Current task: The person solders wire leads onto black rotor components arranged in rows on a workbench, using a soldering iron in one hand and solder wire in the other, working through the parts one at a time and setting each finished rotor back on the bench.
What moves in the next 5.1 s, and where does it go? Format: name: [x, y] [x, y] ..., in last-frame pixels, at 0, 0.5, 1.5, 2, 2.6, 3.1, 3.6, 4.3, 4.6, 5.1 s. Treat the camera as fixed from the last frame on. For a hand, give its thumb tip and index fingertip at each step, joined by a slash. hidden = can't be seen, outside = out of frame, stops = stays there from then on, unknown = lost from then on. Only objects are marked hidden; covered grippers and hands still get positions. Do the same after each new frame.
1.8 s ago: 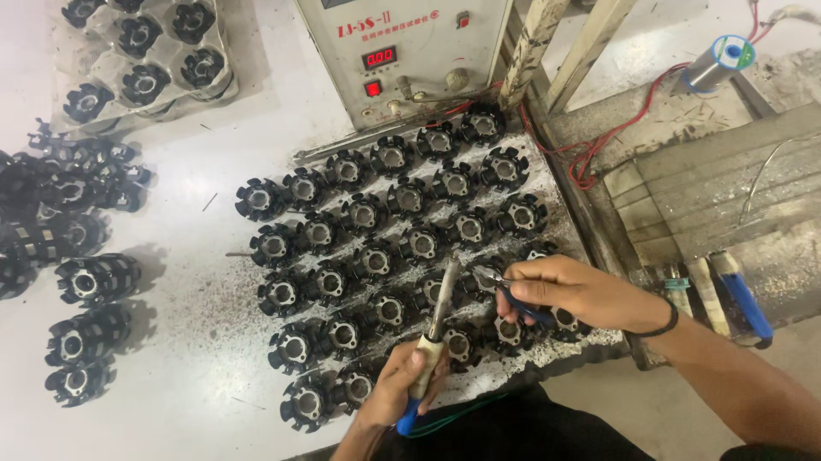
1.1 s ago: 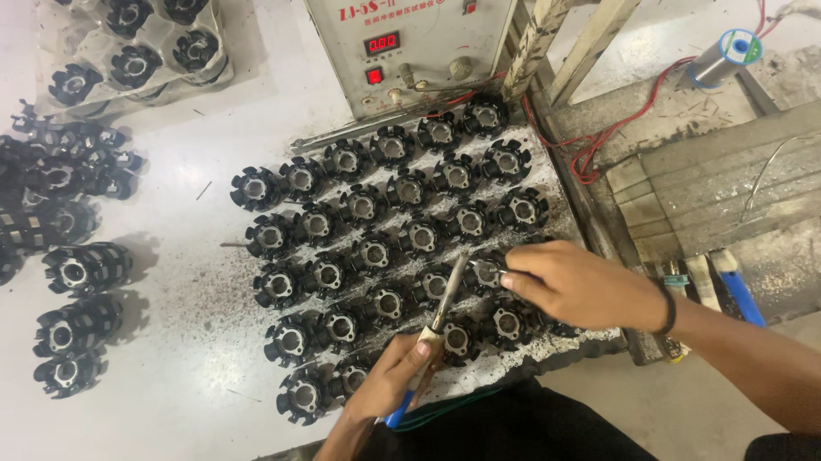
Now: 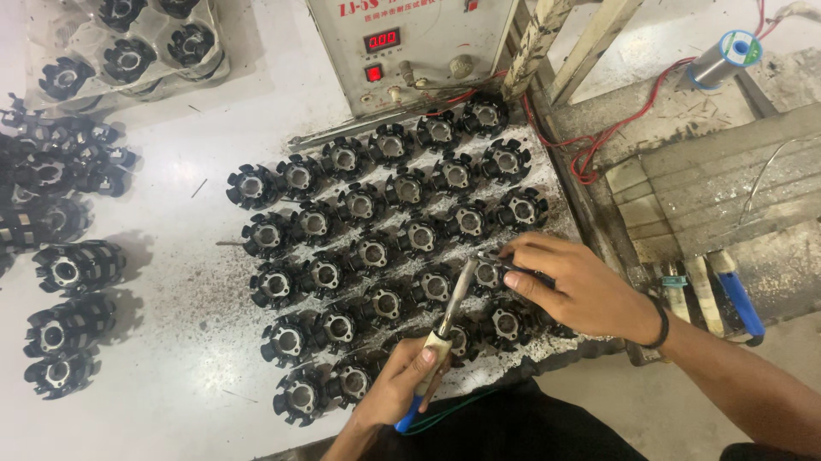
right hand: [508, 282]/[515, 274] [513, 278]/[522, 274] [516, 279]/[528, 274] [520, 287]/[539, 283] [510, 285]/[529, 284] [504, 284]/[522, 287] [505, 284]/[525, 287] [514, 275]/[531, 271] [514, 272]/[535, 270] [522, 263]/[539, 257]

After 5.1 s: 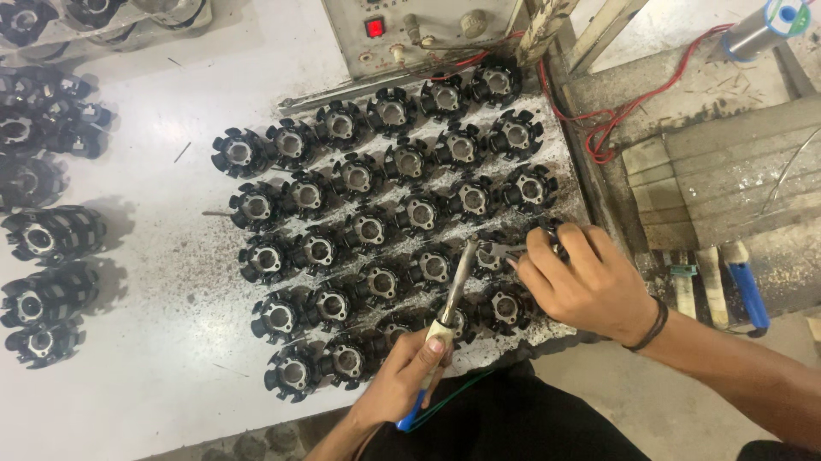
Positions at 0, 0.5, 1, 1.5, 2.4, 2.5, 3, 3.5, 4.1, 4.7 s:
soldering iron with blue and cream handle: [440, 334] [438, 333] [436, 331] [439, 323] [441, 322] [439, 319] [437, 309] [439, 308] [437, 292] [454, 281]
small blue-handled cutting pliers: [516, 259] [511, 256] [515, 257] [512, 263] [507, 243] [505, 241] [494, 225] [500, 227] [504, 211] hidden
left hand: [438, 336]/[445, 366] [435, 334]/[446, 362] [434, 333]/[447, 356] [436, 325]/[443, 355] [438, 324]/[448, 352] [439, 322]/[448, 350] [432, 312]/[443, 343] [443, 309]/[443, 343] [438, 292]/[439, 322] [454, 280]/[468, 302]
right hand: [523, 259]/[541, 254] [512, 273]/[527, 259] [509, 273]/[523, 257] [509, 259]/[523, 277] [504, 253]/[521, 262] [502, 251]/[520, 256] [501, 238]/[519, 218] [498, 238]/[514, 234] [496, 220]/[507, 205] unknown

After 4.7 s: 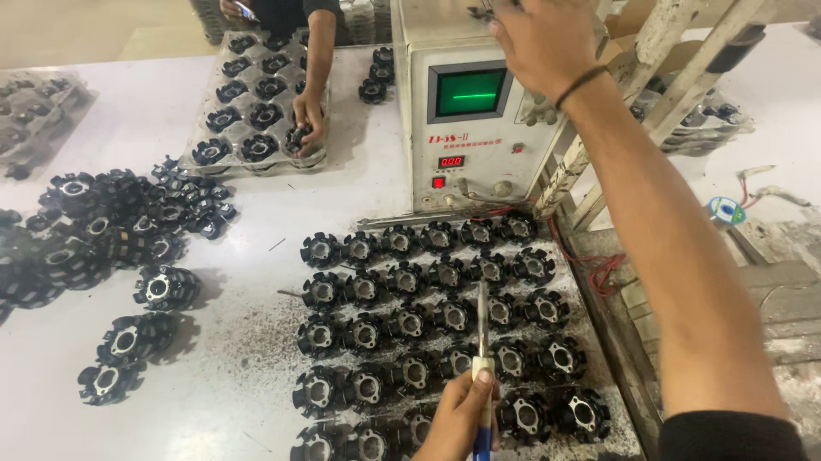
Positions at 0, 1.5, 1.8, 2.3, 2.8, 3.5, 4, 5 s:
soldering iron with blue and cream handle: [484, 370] outside outside outside outside [543, 418] [503, 387] [514, 340]
thin length of solder wire: hidden [463, 421] [459, 422] hidden hidden [451, 362] [451, 344] [450, 312]
left hand: [484, 367]/[495, 394] [440, 436]/[454, 412] [439, 441]/[451, 415] [443, 438]/[452, 416] [440, 437]/[454, 412] [432, 377]/[440, 357] [443, 394]/[449, 365] [434, 327]/[439, 318]

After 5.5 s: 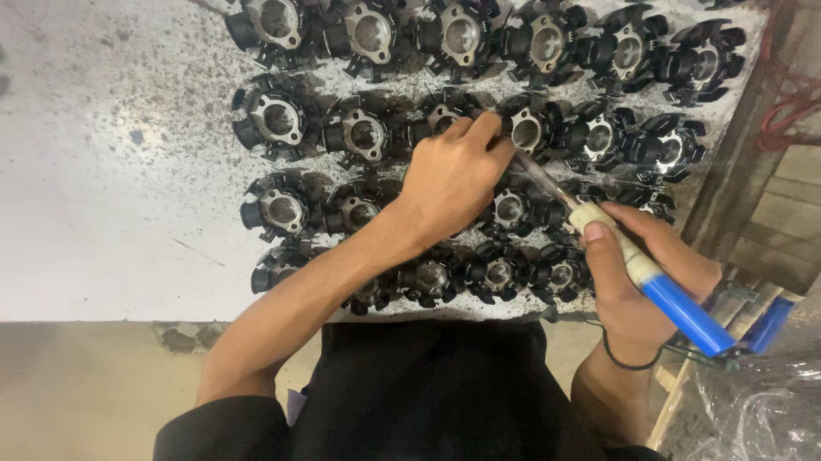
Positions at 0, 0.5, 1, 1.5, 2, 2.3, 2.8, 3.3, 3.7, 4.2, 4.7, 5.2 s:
soldering iron with blue and cream handle: [600, 228] [645, 204] [636, 143] [657, 97] [683, 26] [684, 14] outside outside outside outside outside [572, 112]
thin length of solder wire: [540, 163] [588, 186] [526, 86] hidden hidden hidden hidden hidden hidden hidden hidden hidden
left hand: [483, 168]/[498, 151] [540, 134]/[591, 94] [491, 74]/[507, 59] [504, 70]/[532, 48] outside outside outside outside outside outside outside [402, 56]/[425, 31]
right hand: [596, 219]/[611, 206] [661, 209]/[661, 189] [636, 141]/[643, 119] [642, 89]/[652, 69] [687, 32]/[693, 5] [680, 17]/outside outside outside outside outside outside [569, 114]/[582, 84]

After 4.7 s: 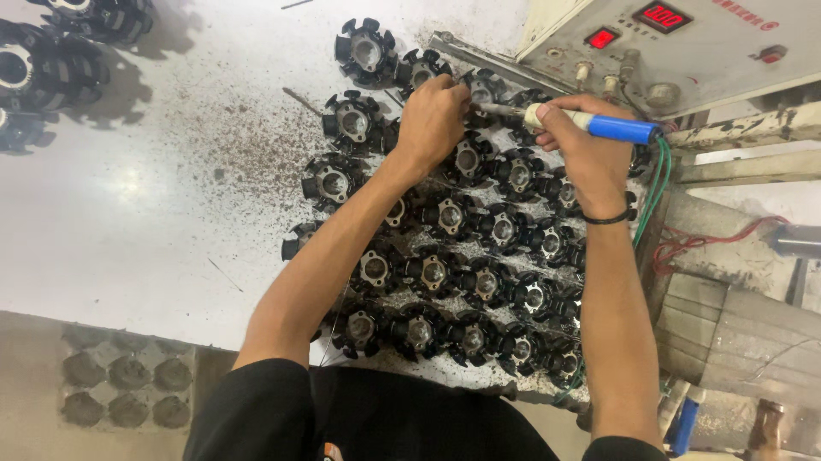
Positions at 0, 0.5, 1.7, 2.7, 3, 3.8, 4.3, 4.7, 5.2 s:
soldering iron with blue and cream handle: [552, 118] [533, 222] [562, 234] [520, 267] [516, 266] [493, 354] [484, 357] [488, 353] [479, 353]
left hand: [463, 102]/[465, 97] [426, 167]/[444, 156] [420, 175]/[431, 168] [422, 241]/[431, 230] [431, 231]/[438, 219] [400, 293]/[411, 279] [406, 298]/[414, 284] [406, 303]/[413, 286] [404, 293]/[410, 278]
right hand: [549, 109]/[549, 105] [531, 222]/[540, 206] [557, 231]/[552, 220] [513, 260]/[520, 247] [508, 263]/[517, 248] [488, 357]/[500, 337] [479, 359]/[491, 339] [480, 352]/[492, 333] [476, 360]/[491, 338]

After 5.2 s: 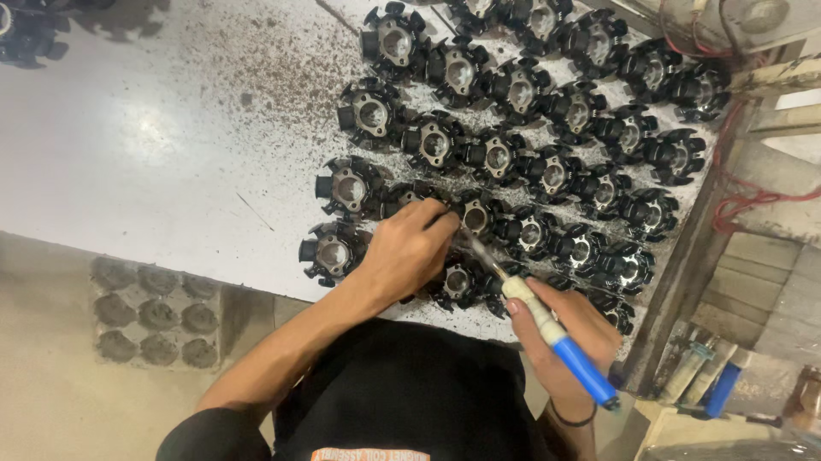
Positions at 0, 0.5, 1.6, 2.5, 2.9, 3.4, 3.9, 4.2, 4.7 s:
soldering iron with blue and cream handle: [525, 297] [512, 382] [529, 374] [461, 364] [454, 362] [513, 321] [490, 296] [465, 297] [462, 289]
thin length of solder wire: hidden [433, 288] hidden [293, 303] [284, 301] [238, 289] [286, 260] [290, 262] [293, 262]
left hand: [444, 233]/[453, 217] [410, 303]/[426, 281] [395, 300]/[409, 280] [361, 313]/[373, 289] [363, 309]/[376, 286] [282, 291]/[286, 276] [372, 238]/[383, 216] [383, 249]/[390, 222] [383, 243]/[389, 214]
right hand: [520, 304]/[538, 282] [516, 394]/[523, 367] [536, 377]/[544, 356] [461, 374]/[472, 351] [449, 372]/[462, 349] [529, 336]/[528, 312] [498, 309]/[505, 286] [470, 314]/[480, 288] [471, 315]/[478, 284]

